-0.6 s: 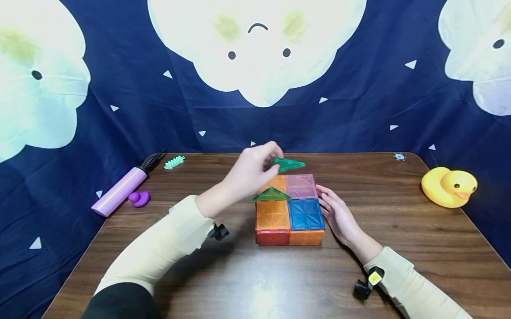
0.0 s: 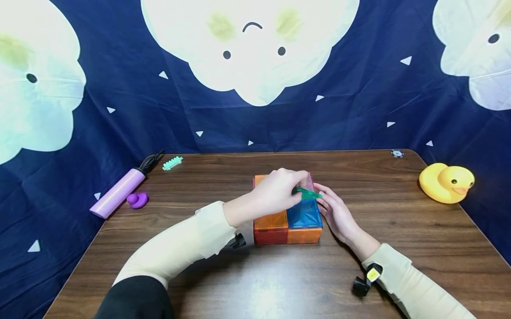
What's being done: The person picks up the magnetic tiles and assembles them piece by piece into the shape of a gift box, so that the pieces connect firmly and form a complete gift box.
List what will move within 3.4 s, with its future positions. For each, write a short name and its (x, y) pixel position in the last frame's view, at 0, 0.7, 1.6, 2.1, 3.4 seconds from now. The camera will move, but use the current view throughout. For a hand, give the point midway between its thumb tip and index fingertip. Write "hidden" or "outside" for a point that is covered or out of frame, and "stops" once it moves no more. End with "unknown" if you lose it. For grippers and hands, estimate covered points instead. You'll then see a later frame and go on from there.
green triangular magnetic tile: (307, 194) (306, 194) (304, 193) (301, 194) (294, 182)
colorful magnetic tile box: (287, 214) (287, 214) (287, 214) (287, 214) (279, 199)
left hand: (297, 193) (297, 192) (294, 189) (271, 157) (242, 199)
right hand: (310, 188) (310, 188) (310, 189) (310, 189) (303, 197)

